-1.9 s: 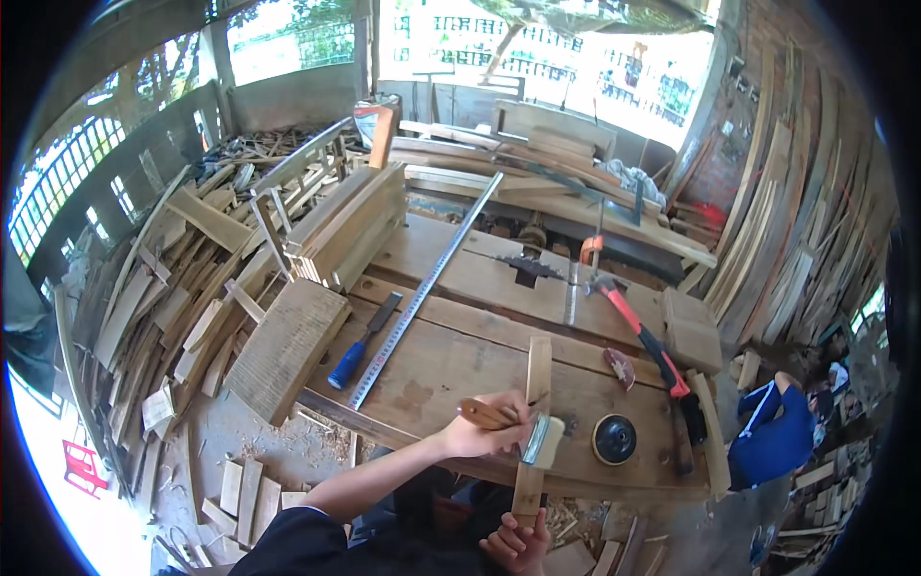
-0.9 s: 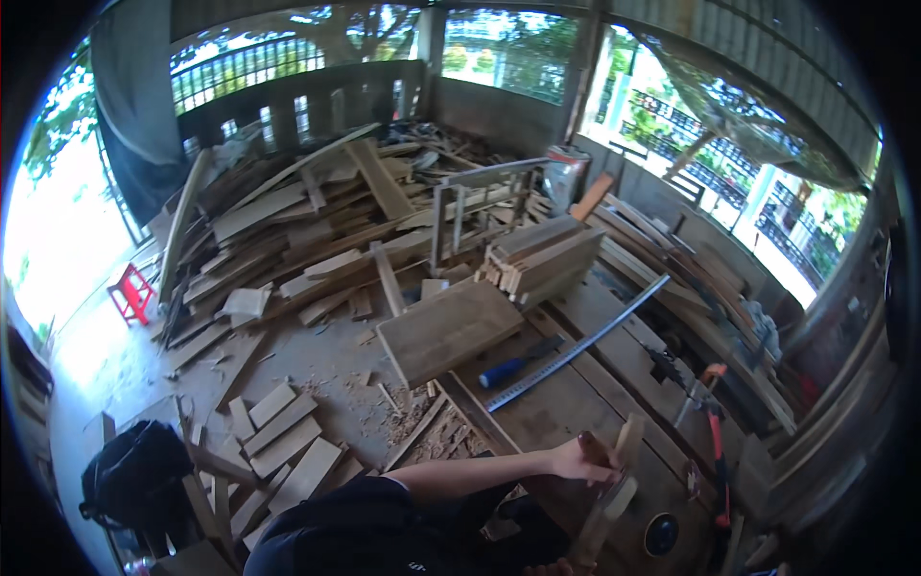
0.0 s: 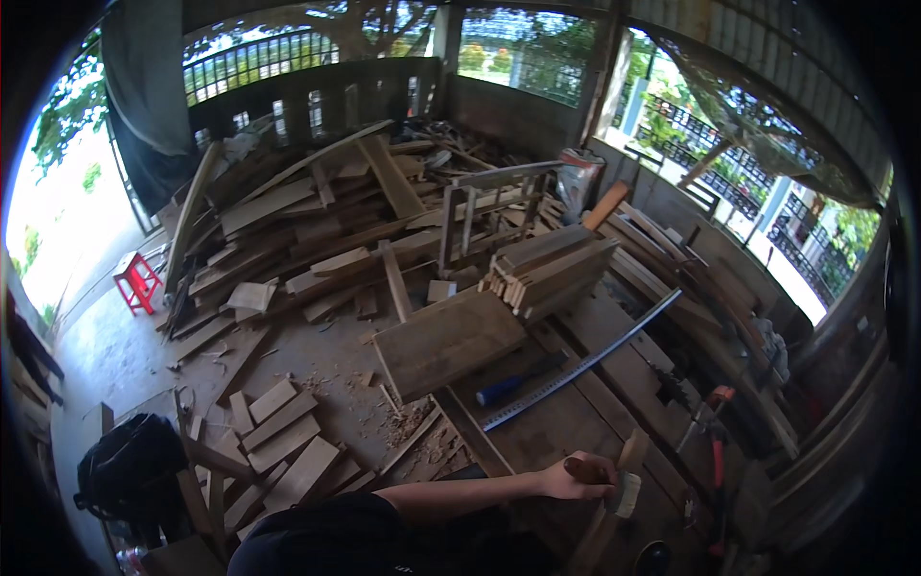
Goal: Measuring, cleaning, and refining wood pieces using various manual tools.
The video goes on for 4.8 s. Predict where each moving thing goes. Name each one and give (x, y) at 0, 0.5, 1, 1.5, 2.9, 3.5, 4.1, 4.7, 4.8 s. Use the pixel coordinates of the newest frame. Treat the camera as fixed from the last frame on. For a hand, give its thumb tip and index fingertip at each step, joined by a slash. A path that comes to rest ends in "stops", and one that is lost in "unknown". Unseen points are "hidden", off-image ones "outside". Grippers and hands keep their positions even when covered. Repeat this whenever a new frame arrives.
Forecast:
paintbrush with wooden handle: (604, 481) (598, 485) (598, 485) (598, 487) (584, 498) (596, 481) (585, 485) (580, 495) (593, 470)
left hand: (609, 493)/(612, 488) (602, 496)/(610, 487) (599, 494)/(608, 484) (598, 495)/(607, 484) (585, 509)/(591, 506) (596, 490)/(604, 481) (582, 487)/(587, 484) (580, 489)/(588, 484) (587, 471)/(595, 464)

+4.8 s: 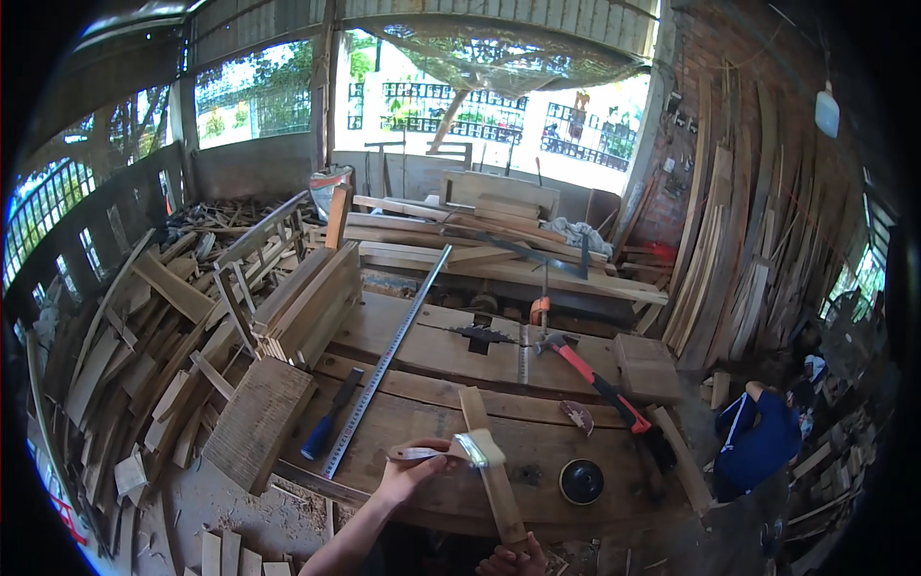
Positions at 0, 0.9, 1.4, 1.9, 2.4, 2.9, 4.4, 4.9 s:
paintbrush with wooden handle: (449, 452) (445, 489) (445, 480) (442, 480) (439, 502) (444, 473) (431, 454) (442, 466)
left hand: (442, 457)/(447, 446) (440, 482)/(447, 477) (438, 488)/(444, 476) (437, 488)/(440, 478) (426, 502)/(431, 495) (437, 490)/(440, 485) (431, 471)/(431, 454) (440, 476)/(442, 461)
right hand: (537, 529)/(514, 555) (504, 537)/(500, 561) (506, 539)/(500, 564) (503, 539)/(496, 563) stops

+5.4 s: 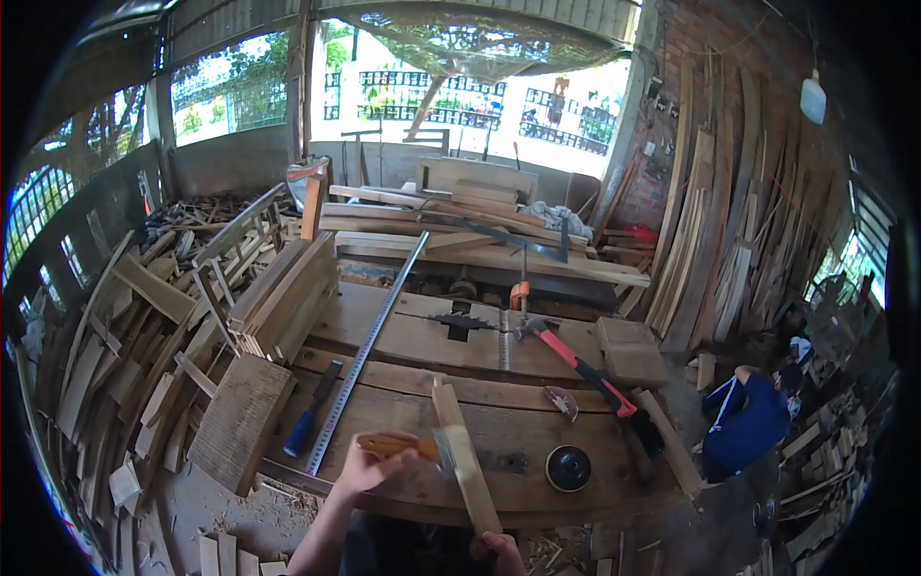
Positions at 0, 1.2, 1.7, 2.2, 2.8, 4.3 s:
paintbrush with wooden handle: (420, 448) (417, 444) (434, 475) (420, 459) (422, 468) (414, 434)
left hand: (413, 456)/(415, 443) (413, 455)/(413, 441) (425, 472)/(429, 462) (413, 449)/(413, 444) (416, 459)/(420, 454) (407, 439)/(411, 438)

